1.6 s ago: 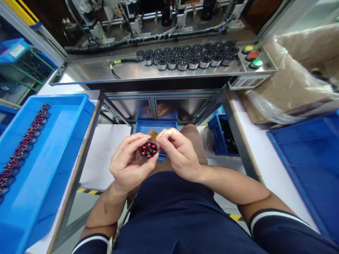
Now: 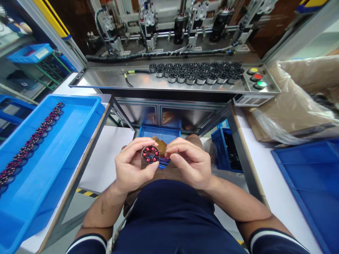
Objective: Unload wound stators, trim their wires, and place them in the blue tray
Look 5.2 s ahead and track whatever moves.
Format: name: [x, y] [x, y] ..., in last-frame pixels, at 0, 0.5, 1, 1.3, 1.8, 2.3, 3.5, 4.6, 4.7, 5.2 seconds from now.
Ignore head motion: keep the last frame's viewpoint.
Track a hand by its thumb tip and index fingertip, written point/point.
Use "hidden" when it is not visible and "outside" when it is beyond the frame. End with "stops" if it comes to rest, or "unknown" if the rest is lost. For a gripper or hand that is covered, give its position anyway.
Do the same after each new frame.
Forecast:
wound stator with red coils: [150, 155] [150, 156] [149, 160] [151, 160] [150, 158] [150, 154] [158, 156] [156, 152] stops
left hand: [158, 158]/[157, 143] [157, 159]/[155, 143] [159, 167]/[157, 146] [159, 170]/[160, 149] [163, 165]/[153, 144] [165, 170]/[151, 136] [149, 159]/[162, 156] [162, 163]/[151, 140] [161, 161]/[151, 140] [158, 172]/[150, 151]
right hand: [167, 153]/[164, 156] [164, 159]/[163, 165] [158, 172]/[151, 161] [155, 174]/[154, 172] [165, 161]/[160, 162] [161, 152]/[159, 158] [166, 153]/[166, 157] [161, 145]/[162, 153] [161, 145]/[163, 153] [166, 145]/[167, 152]

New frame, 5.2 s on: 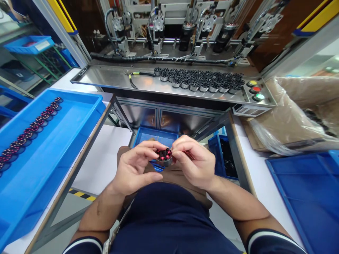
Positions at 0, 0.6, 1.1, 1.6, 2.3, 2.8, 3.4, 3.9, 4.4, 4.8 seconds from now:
wound stator with red coils: [164, 157] [171, 163] [171, 166] [165, 153] [165, 164] [171, 152] [179, 153] [166, 140] [165, 145] [172, 150]
left hand: [163, 176]/[157, 155] [167, 167]/[167, 154] [150, 160]/[160, 139] [157, 162]/[149, 140] [150, 134]/[174, 148] [150, 144]/[152, 132] [175, 163]/[167, 136] [168, 151]/[161, 140] [166, 160]/[161, 150] [171, 161]/[169, 138]
right hand: [173, 150]/[173, 157] [177, 173]/[177, 160] [175, 157]/[176, 164] [177, 145]/[178, 153] [173, 149]/[177, 159] [179, 135]/[181, 147] [187, 137]/[190, 149] [178, 150]/[179, 164] [186, 141]/[164, 155] [169, 159]/[177, 144]

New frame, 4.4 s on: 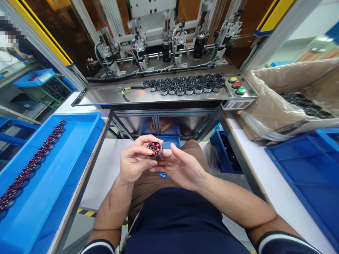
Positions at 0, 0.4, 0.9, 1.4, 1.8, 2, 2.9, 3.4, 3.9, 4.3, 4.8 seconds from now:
wound stator with red coils: [155, 150] [163, 153] [159, 153] [159, 153] [160, 167] [156, 164] [106, 151] [102, 150] [119, 149] [141, 147] [144, 149]
green and black wire cutters: [127, 90] [127, 90] [127, 90] [127, 90] [127, 90] [127, 90] [125, 92] [129, 92] [154, 147] [164, 166] [165, 166]
left hand: [158, 163]/[151, 155] [162, 164]/[160, 143] [164, 161]/[159, 144] [161, 157]/[162, 146] [161, 172]/[163, 159] [159, 171]/[159, 158] [113, 154]/[103, 143] [108, 154]/[100, 143] [126, 154]/[118, 140] [146, 153]/[141, 139] [150, 154]/[144, 140]
right hand: [171, 143]/[156, 159] [162, 162]/[165, 147] [167, 154]/[168, 161] [177, 146]/[177, 147] [169, 149]/[174, 156] [170, 149]/[174, 146] [119, 102]/[124, 91] [128, 93]/[130, 93] [151, 161]/[148, 143] [162, 176]/[153, 154] [165, 174]/[155, 156]

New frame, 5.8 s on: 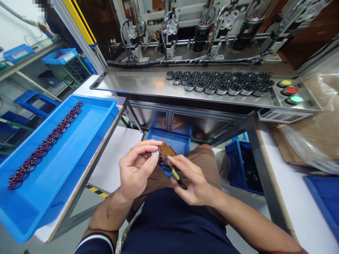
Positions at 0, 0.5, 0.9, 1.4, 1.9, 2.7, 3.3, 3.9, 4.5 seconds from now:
wound stator with red coils: [157, 154] [158, 155] [158, 156] [153, 148] [153, 152] [151, 155] [150, 152] [146, 149] [144, 145]
green and black wire cutters: [174, 173] [173, 170] [173, 168] [181, 154] [189, 176] [172, 175] [175, 167] [191, 159] [186, 159]
left hand: [156, 155]/[158, 148] [157, 157]/[158, 149] [158, 160]/[160, 152] [155, 155]/[150, 145] [155, 155]/[156, 145] [154, 160]/[146, 149] [152, 156]/[147, 146] [147, 155]/[139, 134] [137, 146]/[141, 131]
right hand: [174, 177]/[167, 157] [173, 175]/[167, 153] [173, 174]/[167, 154] [178, 169]/[170, 148] [190, 196]/[174, 167] [182, 199]/[163, 167] [180, 182]/[167, 158] [189, 178]/[181, 154] [188, 175]/[179, 154]

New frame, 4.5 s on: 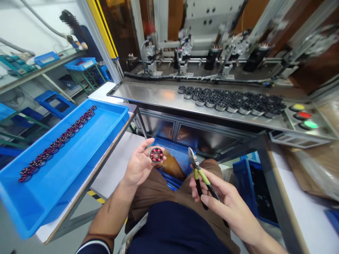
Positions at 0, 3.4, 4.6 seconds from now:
left hand: [151, 156]/[153, 140] outside unknown

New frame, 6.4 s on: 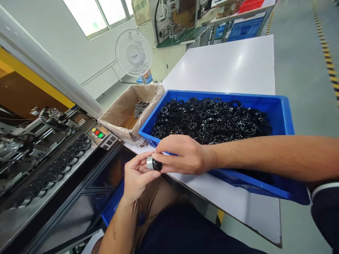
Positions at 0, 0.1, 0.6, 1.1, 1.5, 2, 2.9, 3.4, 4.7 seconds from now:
bare steel stator core: [150, 163] [150, 165] [152, 162] [145, 159] [138, 158] [153, 162] [149, 164] [153, 166] hidden
black plastic stator end cap: [157, 165] [157, 167] [157, 165] [142, 162] [135, 159] [149, 163] [145, 165] [150, 166] hidden
left hand: [162, 173]/[153, 152] [162, 175]/[154, 153] [154, 167]/[156, 151] [154, 161]/[151, 150] [146, 163]/[141, 146] [163, 170]/[155, 151] [163, 170]/[152, 152] [167, 175]/[157, 153] [61, 133]/[56, 123]
right hand: [160, 169]/[156, 159] [159, 171]/[155, 161] [151, 169]/[145, 145] unknown

